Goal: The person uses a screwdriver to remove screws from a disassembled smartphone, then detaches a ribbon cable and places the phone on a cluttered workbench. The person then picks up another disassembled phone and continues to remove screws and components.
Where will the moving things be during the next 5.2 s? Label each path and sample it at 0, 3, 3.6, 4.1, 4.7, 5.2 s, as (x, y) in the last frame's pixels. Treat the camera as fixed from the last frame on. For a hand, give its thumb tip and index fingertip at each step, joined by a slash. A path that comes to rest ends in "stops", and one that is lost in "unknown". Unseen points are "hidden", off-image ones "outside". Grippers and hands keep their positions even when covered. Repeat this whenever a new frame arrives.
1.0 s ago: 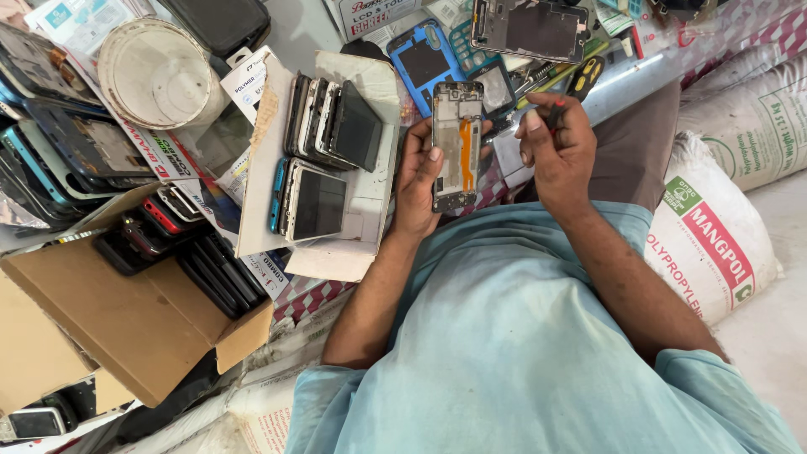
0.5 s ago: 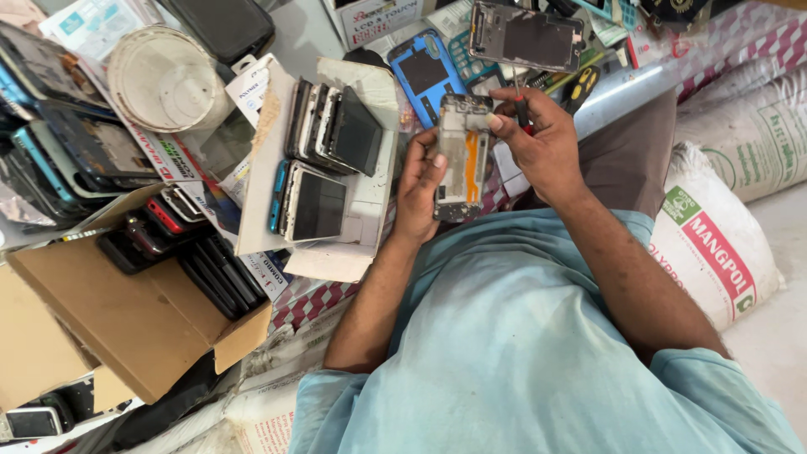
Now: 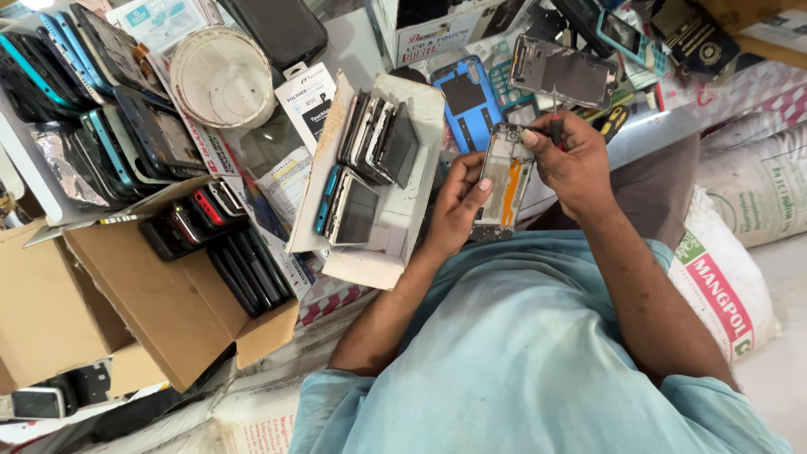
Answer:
blue phone back cover: (468, 105) (468, 105) (468, 105) (468, 105) (486, 159) (484, 173)
red and black screwdriver: (556, 129) hidden outside (571, 123) (538, 246) hidden
left hand: (486, 182)/(490, 156) (517, 210)/(518, 194) (512, 208)/(513, 193) (493, 217)/(495, 210) (463, 198)/(479, 170) (473, 196)/(497, 176)

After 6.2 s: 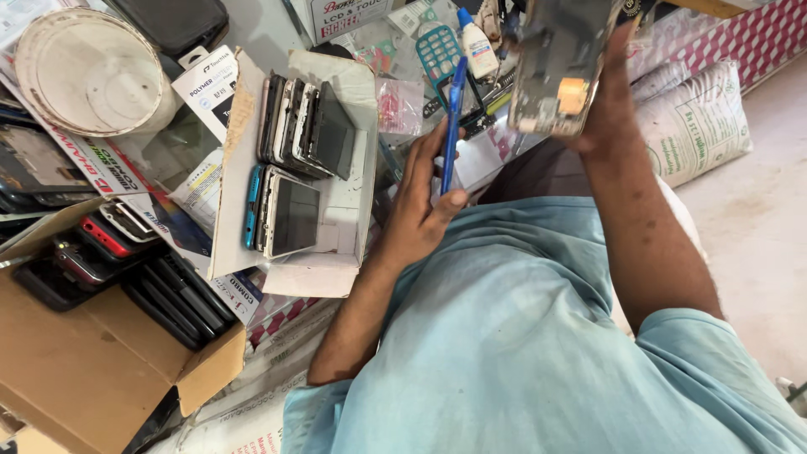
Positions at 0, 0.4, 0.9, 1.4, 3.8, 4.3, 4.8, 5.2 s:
phone screen assembly with metal frame: (559, 63) (522, 107) (458, 131) (455, 130) hidden hidden hidden hidden
red and black screwdriver: hidden hidden (505, 151) (498, 147) hidden hidden hidden (631, 64)
left hand: (466, 198)/(444, 126) (489, 201)/(448, 127) (494, 215)/(435, 123) (486, 205)/(440, 125) (458, 175)/(453, 160) (462, 174)/(456, 159) (463, 176)/(459, 159) (469, 179)/(465, 164)
right hand: (629, 37)/(546, 31) (576, 106)/(512, 87) (454, 171)/(469, 127) (444, 180)/(474, 129) unknown

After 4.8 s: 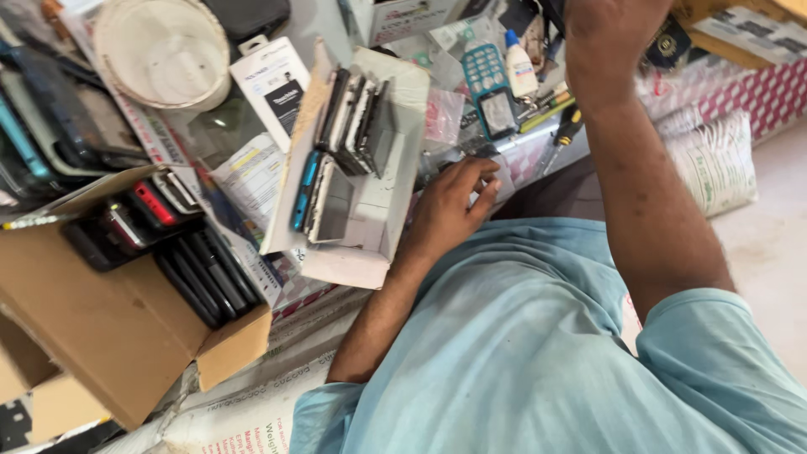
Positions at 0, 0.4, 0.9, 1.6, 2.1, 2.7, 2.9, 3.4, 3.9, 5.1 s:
red and black screwdriver: hidden (672, 99) (712, 123) (639, 117) (585, 84) (593, 72) (601, 59) (636, 70) (702, 76) (537, 202)
small black phone back cover: hidden hidden hidden hidden (560, 23) (572, 23) (575, 13) (583, 16) (634, 49) (491, 154)
left hand: (497, 186)/(495, 169) (502, 189)/(500, 175) (502, 194)/(501, 180) (503, 194)/(502, 180) (502, 193)/(501, 179) (505, 185)/(503, 179) (507, 182)/(505, 177) (506, 189)/(501, 186) (509, 190)/(505, 188) (505, 183)/(496, 190)

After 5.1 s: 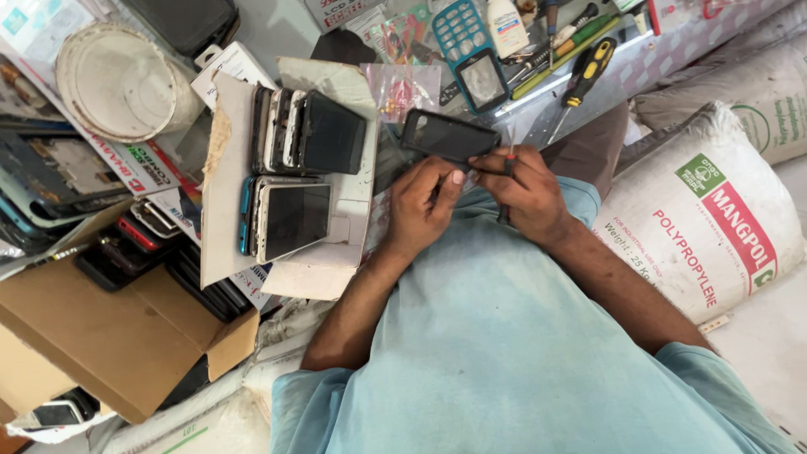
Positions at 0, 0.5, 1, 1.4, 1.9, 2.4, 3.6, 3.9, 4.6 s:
red and black screwdriver: (508, 183) (494, 165) (503, 170) (630, 159) (587, 143) (623, 129) (671, 33) (662, 52) (599, 8)
small black phone back cover: (450, 136) (453, 92) (445, 96) stops
left hand: (460, 172)/(456, 178) (482, 191)/(463, 195) (487, 195)/(459, 205) (482, 191)/(458, 202) (489, 194)/(473, 199) (484, 192)/(467, 198) (483, 190)/(471, 193) (484, 186)/(472, 187) (477, 181)/(468, 179)
right hand: (488, 184)/(482, 176) (478, 156)/(471, 144) (473, 155)/(478, 147) (592, 127)/(609, 128) (549, 128)/(574, 123) (598, 101)/(620, 95) outside outside/(655, 7) outside

